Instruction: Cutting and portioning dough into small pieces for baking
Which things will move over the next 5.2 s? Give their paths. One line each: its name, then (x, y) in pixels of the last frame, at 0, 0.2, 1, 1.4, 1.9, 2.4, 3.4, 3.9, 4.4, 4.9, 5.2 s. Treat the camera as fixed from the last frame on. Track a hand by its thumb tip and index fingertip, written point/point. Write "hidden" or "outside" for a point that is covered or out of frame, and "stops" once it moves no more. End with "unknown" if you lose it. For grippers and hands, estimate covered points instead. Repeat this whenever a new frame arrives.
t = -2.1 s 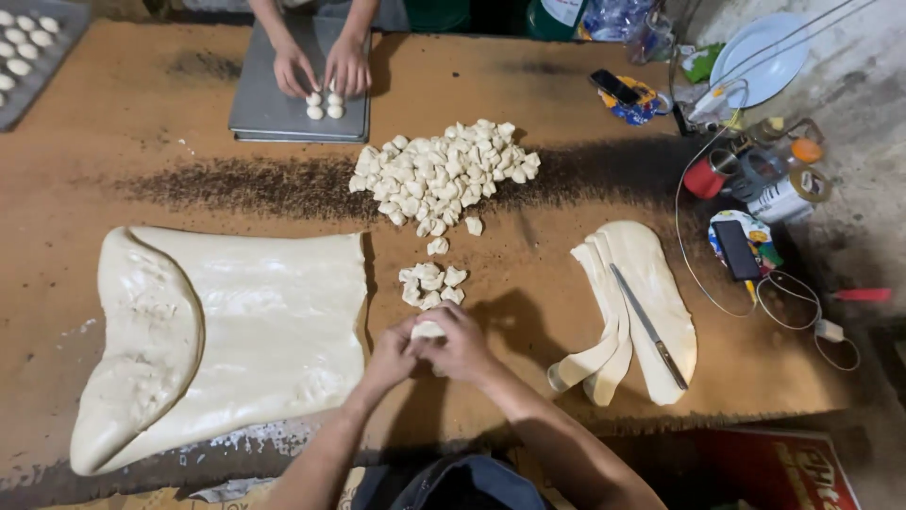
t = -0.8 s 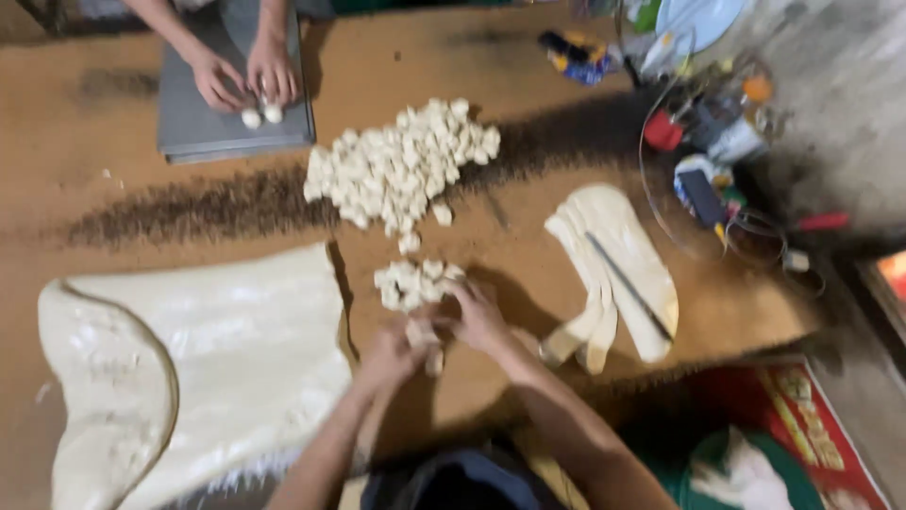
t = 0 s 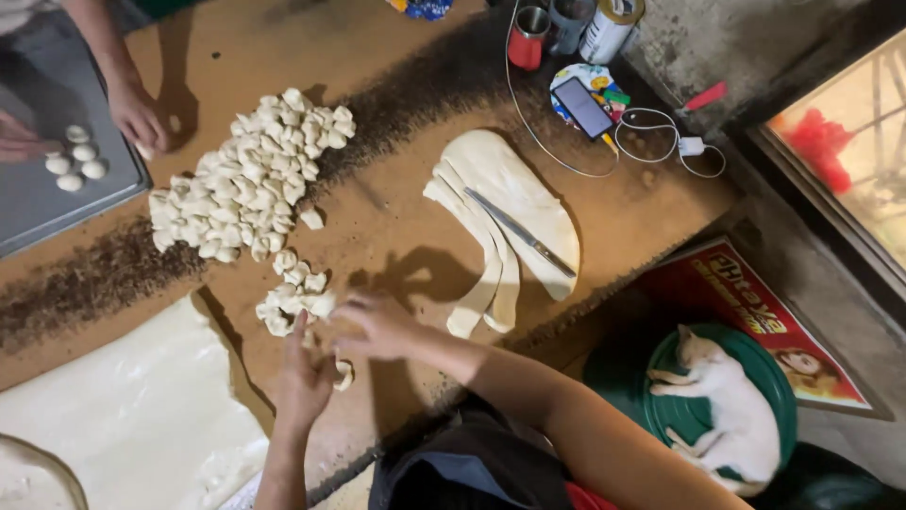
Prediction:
long dough strip: (488, 255) (488, 255) (488, 255) (488, 255) (488, 255) (488, 255) (488, 255) (488, 255) (483, 260) (340, 349) (249, 416)
short length of dough: (314, 344) (322, 337) (307, 341) (299, 346) (285, 354) (336, 343) hidden hidden hidden hidden hidden
left hand: (329, 360)/(301, 314) (332, 336)/(326, 314) (315, 352)/(320, 347) (315, 353)/(301, 340) (305, 367)/(281, 322) (335, 364)/(336, 362) (232, 327)/(210, 313) (406, 362)/(414, 333) (480, 323)/(471, 311) (215, 463)/(220, 422) (344, 393)/(338, 401)
right hand: (332, 346)/(328, 321) (304, 348)/(301, 331) (281, 350)/(292, 331) (295, 339)/(300, 328) (321, 336)/(310, 300) (323, 322)/(329, 313) (295, 354)/(287, 324) (365, 269)/(344, 272) (412, 272)/(415, 254) (450, 317)/(459, 303) (291, 402)/(290, 395)

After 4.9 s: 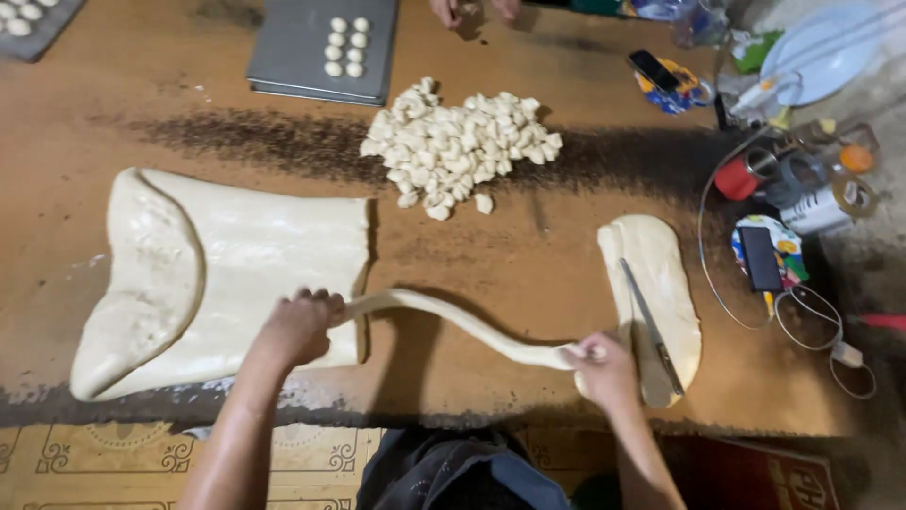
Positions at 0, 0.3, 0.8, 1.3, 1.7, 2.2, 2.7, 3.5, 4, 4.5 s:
long dough strip: (460, 319) (396, 322) (412, 328) (432, 332) (396, 310) (401, 312) (422, 323) (386, 311) (407, 315) (383, 316)
left hand: (318, 339)/(337, 310) (478, 357)/(465, 360) (488, 322)/(491, 298) (491, 367)/(475, 373) (461, 320)/(475, 268) (447, 322)/(466, 280) (513, 358)/(520, 355) (443, 319)/(461, 280) (491, 334)/(495, 331) (454, 333)/(448, 339)
right hand: (561, 355)/(576, 350) (447, 335)/(453, 329) (489, 312)/(481, 301) (484, 320)/(502, 327) (450, 315)/(450, 305) (467, 317)/(472, 290) (485, 303)/(503, 294) (451, 316)/(456, 284) (471, 307)/(480, 294) (448, 295)/(466, 300)

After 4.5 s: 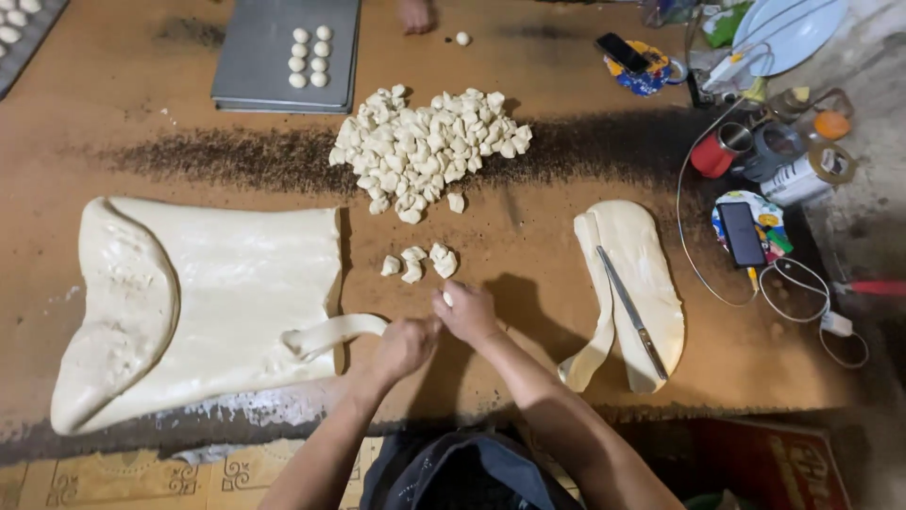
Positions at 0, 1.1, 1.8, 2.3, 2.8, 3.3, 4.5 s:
long dough strip: (361, 324) (339, 316) (355, 317) (399, 353) (405, 315) (410, 322) (433, 326)
left hand: (435, 335)/(430, 341) (383, 304)/(389, 300) (383, 315)/(381, 315) (469, 367)/(474, 367) (427, 326)/(428, 314) (417, 318)/(421, 278) (433, 340)/(430, 343)
right hand: (425, 297)/(444, 301) (370, 292)/(367, 286) (388, 308)/(385, 297) (461, 304)/(471, 292) (398, 320)/(408, 294) (399, 328)/(407, 323) (431, 298)/(443, 305)

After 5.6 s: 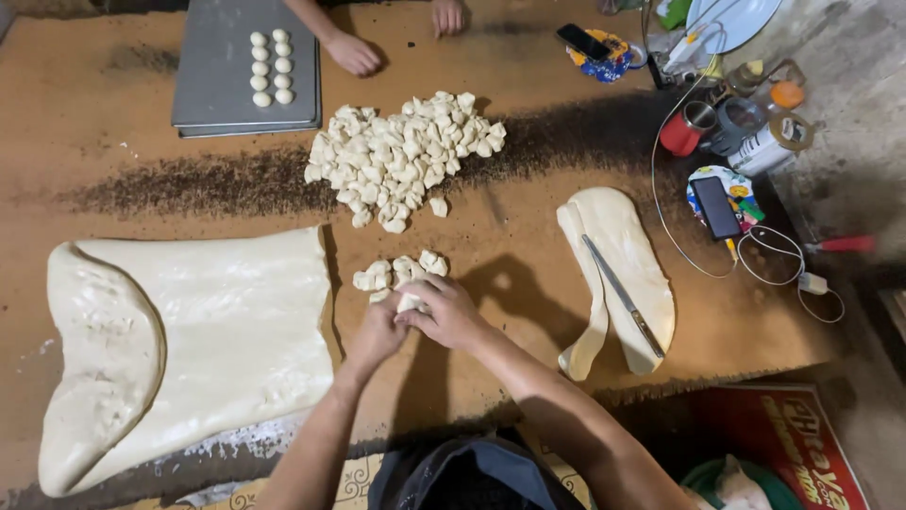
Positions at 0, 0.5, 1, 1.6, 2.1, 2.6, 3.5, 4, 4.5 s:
long dough strip: (411, 305) (422, 332) (423, 330) (399, 301) (446, 347) (436, 330) (413, 309) (415, 298) hidden
left hand: (411, 315)/(415, 308) (442, 345)/(446, 313) (430, 344)/(425, 347) (406, 318)/(410, 294) (471, 350)/(470, 354) (445, 340)/(441, 346) (421, 312)/(434, 294) (433, 313)/(431, 318) (410, 283)/(416, 239)
right hand: (394, 317)/(397, 295) (425, 315)/(433, 270) (419, 305)/(425, 300) (391, 316)/(394, 294) (443, 313)/(453, 305) (430, 337)/(434, 325) (451, 272)/(451, 271) (421, 277)/(429, 281) (404, 295)/(411, 241)

